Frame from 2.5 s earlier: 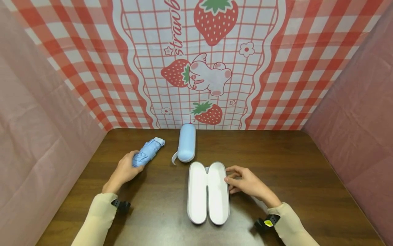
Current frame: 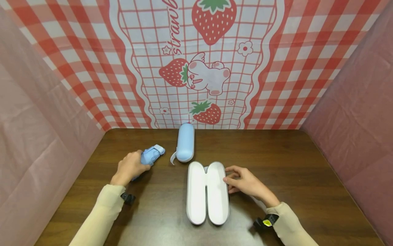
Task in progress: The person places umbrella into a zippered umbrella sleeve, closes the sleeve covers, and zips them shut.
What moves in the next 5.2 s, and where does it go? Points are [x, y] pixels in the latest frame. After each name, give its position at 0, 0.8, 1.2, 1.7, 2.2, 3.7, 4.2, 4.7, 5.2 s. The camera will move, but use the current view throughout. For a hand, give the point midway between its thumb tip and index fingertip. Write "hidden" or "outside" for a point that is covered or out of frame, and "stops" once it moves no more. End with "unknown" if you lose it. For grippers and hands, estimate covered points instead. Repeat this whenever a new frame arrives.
folded light blue umbrella: [146, 161] [150, 166] [157, 169] [172, 173] [188, 181] [196, 189] [199, 190] [200, 190] [203, 188]
left hand: [151, 158] [156, 162] [164, 164] [179, 169] [194, 179] [203, 185] [205, 184] [206, 184] [202, 173]

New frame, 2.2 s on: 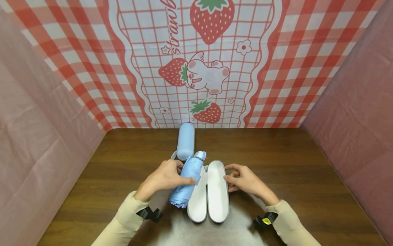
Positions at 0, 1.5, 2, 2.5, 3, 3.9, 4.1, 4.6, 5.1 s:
folded light blue umbrella: [188, 180] [196, 187] [199, 189] [200, 189] [203, 187] [206, 187] [208, 188] [209, 188] [212, 188]
mint green zippered umbrella case: [208, 191] [206, 189] [207, 189] [208, 189] [211, 187] [214, 187] [214, 187] [216, 188] [218, 188]
left hand: [194, 177] [204, 183] [205, 183] [206, 182] [203, 171] [204, 178] [206, 179] [204, 179] [208, 179]
right hand: [227, 172] [230, 170] [229, 171] [229, 170] [232, 168] stops

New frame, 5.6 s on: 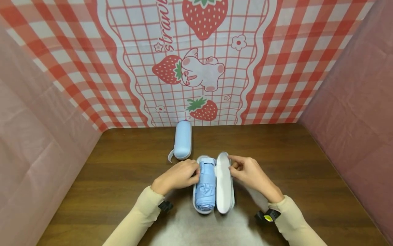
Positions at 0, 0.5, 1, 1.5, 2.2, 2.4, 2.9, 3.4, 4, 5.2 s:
mint green zippered umbrella case: [214, 184] [213, 184] [210, 183] [209, 185] [204, 184] [205, 185] [205, 185] [204, 186] [203, 183] [203, 172]
left hand: [200, 175] [199, 174] [207, 170] [199, 166] [197, 170] [197, 168] [201, 168] [202, 171] [209, 173] [210, 165]
right hand: [232, 162] [230, 162] [224, 164] [220, 166] [213, 176] [213, 176] [212, 176] [210, 177] [211, 176] [214, 167]

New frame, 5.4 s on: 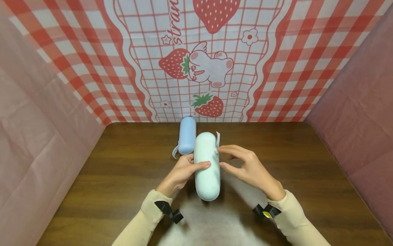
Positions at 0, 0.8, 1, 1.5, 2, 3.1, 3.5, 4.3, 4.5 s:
right hand: [222, 158] [222, 149] [221, 152] [220, 155] [221, 154] [221, 157] [220, 157] [221, 160] [221, 160]

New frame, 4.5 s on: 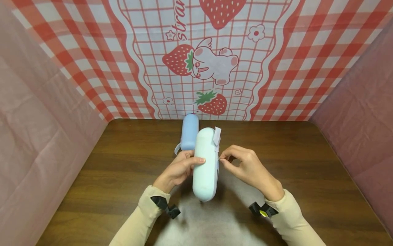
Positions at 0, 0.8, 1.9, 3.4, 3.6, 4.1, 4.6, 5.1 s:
mint green zippered umbrella case: [206, 164] [204, 161] [204, 160] [203, 158] [202, 158] [201, 157] [199, 156] [196, 153]
left hand: [210, 158] [207, 156] [207, 155] [208, 156] [206, 155] [204, 153] [204, 151] [200, 148]
right hand: [225, 160] [223, 163] [222, 163] [223, 163] [222, 164] [222, 163] [221, 164] [218, 167]

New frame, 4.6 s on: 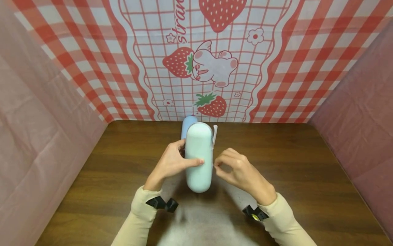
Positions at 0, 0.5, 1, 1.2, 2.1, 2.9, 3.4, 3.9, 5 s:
mint green zippered umbrella case: [199, 157] [196, 154] [196, 153] [195, 152] [193, 150] [192, 149] [190, 148] [189, 146] [186, 142]
left hand: [203, 152] [200, 149] [200, 148] [199, 148] [196, 146] [195, 144] [194, 143] [192, 141] [189, 137]
right hand: [220, 165] [217, 169] [218, 169] [217, 169] [217, 171] [216, 172] [215, 173] stops

